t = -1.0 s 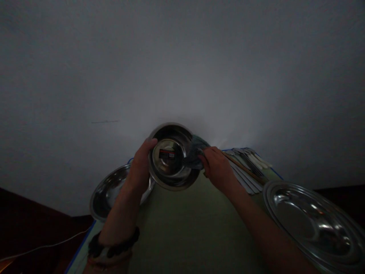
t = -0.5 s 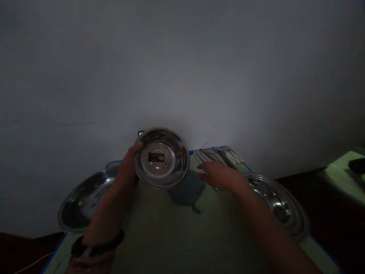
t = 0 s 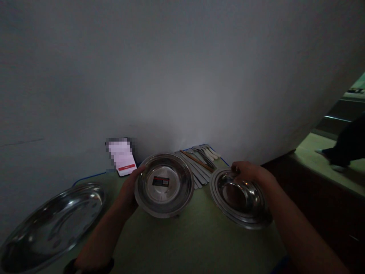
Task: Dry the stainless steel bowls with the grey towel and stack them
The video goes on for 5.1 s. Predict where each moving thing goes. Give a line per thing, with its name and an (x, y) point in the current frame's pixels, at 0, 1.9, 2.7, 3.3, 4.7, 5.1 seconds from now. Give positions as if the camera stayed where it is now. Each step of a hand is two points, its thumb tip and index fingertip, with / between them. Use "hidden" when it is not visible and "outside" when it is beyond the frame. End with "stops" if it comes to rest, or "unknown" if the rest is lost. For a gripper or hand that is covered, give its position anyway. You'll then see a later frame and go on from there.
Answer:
grey towel: (163, 195) (163, 195) (163, 196) (159, 206) (152, 184) (154, 164)
steel bowl with label: (164, 185) (235, 200) hidden hidden hidden hidden
steel bowl with dimpled base: (56, 225) (56, 225) (57, 231) (64, 232) (150, 207) (135, 200)
steel bowl with plain flat base: (242, 196) (236, 191) (210, 199) stops
left hand: (149, 167)/(155, 169) (218, 192)/(211, 179) (99, 219)/(94, 214) (71, 218)/(70, 223) (71, 216)/(75, 231) (76, 200)/(98, 175)
right hand: (236, 181)/(232, 173) (228, 174)/(225, 166) (151, 222)/(147, 202) (140, 226)/(143, 205) (144, 181)/(146, 172) (146, 155)/(152, 159)

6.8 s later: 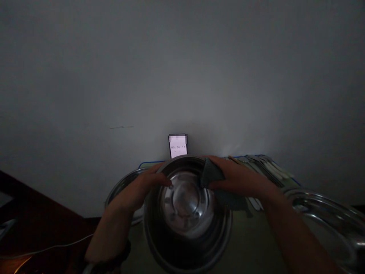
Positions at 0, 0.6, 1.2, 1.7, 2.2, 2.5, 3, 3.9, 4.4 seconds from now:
grey towel: (220, 184) (226, 189) (213, 174) (205, 177) (202, 165) (215, 163) (194, 179) (218, 160) (207, 170)
steel bowl with dimpled base: (188, 212) (201, 210) (210, 212) (207, 220) (204, 213) (192, 181) (201, 221) (200, 180) (208, 208)
left hand: (172, 183)/(186, 168) (185, 181)/(195, 175) (194, 180)/(198, 183) (194, 183)/(193, 187) (189, 175)/(189, 183) (173, 158)/(173, 163) (190, 184)/(190, 190) (180, 163)/(181, 169) (195, 177)/(196, 184)
right hand: (210, 185)/(199, 164) (208, 176)/(209, 173) (211, 177)/(208, 175) (205, 182)/(204, 181) (199, 171)/(200, 168) (204, 156)/(208, 161) (199, 182)/(194, 184) (213, 159)/(211, 158) (209, 174)/(208, 177)

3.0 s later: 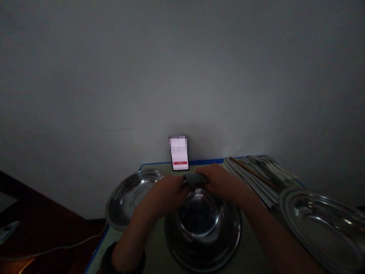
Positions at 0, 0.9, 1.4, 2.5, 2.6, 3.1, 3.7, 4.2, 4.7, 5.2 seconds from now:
grey towel: (195, 180) (219, 161) (208, 171) (212, 160) (211, 163) (203, 162) (209, 160) (221, 164) (223, 167) (226, 161)
steel bowl with dimpled base: (202, 223) (200, 182) (209, 210) (194, 146) (198, 147) (200, 183) (202, 178) (202, 175) (209, 174) (204, 174)
left hand: (191, 185)/(191, 192) (180, 165)/(182, 170) (196, 178)/(197, 185) unknown
right hand: (200, 183)/(195, 185) (214, 160)/(212, 159) (210, 175)/(209, 179) (208, 152)/(207, 151) (207, 155)/(207, 154) (213, 166)/(200, 160) (213, 160)/(205, 155) (215, 164)/(214, 171) (218, 163)/(215, 168) (219, 162)/(219, 165)

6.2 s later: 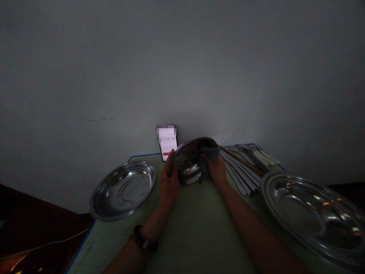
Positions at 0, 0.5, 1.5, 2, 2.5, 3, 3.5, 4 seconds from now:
grey towel: (209, 158) (206, 154) (214, 147) (211, 147) (211, 153) (205, 152) (210, 151) (209, 150)
steel bowl with dimpled base: (193, 161) (186, 163) (190, 161) (190, 163) (191, 159) (188, 164) (190, 161) (188, 165)
left hand: (176, 163)/(174, 151) (180, 157)/(179, 143) (175, 157)/(174, 148) (174, 158)/(178, 146) (174, 161)/(173, 151) (176, 156)/(180, 143) (175, 164)/(172, 154) (178, 156)/(172, 135)
right hand: (203, 154)/(204, 159) (199, 156)/(201, 158) (206, 151)/(207, 152) (204, 151)/(205, 152) (204, 152)/(205, 157) (199, 155)/(200, 157) (204, 153)/(206, 156) (202, 153)/(203, 154)

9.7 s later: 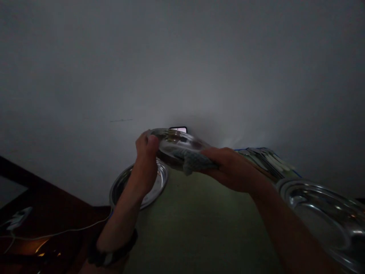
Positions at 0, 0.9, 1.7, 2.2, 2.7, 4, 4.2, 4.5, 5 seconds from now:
grey towel: (194, 161) (192, 177) (200, 162) (211, 156) (228, 138) (218, 142) (225, 136) (206, 156) (221, 134)
steel bowl with ringed base: (180, 150) (189, 185) (194, 179) (205, 186) (196, 152) (178, 143) (194, 155) (200, 183) (187, 147)
left hand: (151, 136)/(156, 128) (181, 168)/(176, 178) (170, 142)/(158, 171) (188, 149)/(181, 170) (162, 135)/(169, 143) (146, 130)/(156, 135) (157, 136)/(164, 146) (188, 153)/(181, 171) (154, 134)/(168, 141)
right hand: (195, 169)/(193, 170) (193, 179)/(198, 186) (198, 163)/(205, 170) (207, 153)/(214, 163) (224, 127)/(214, 139) (216, 129)/(206, 139) (221, 127)/(214, 140) (202, 156)/(209, 164) (216, 138)/(219, 147)

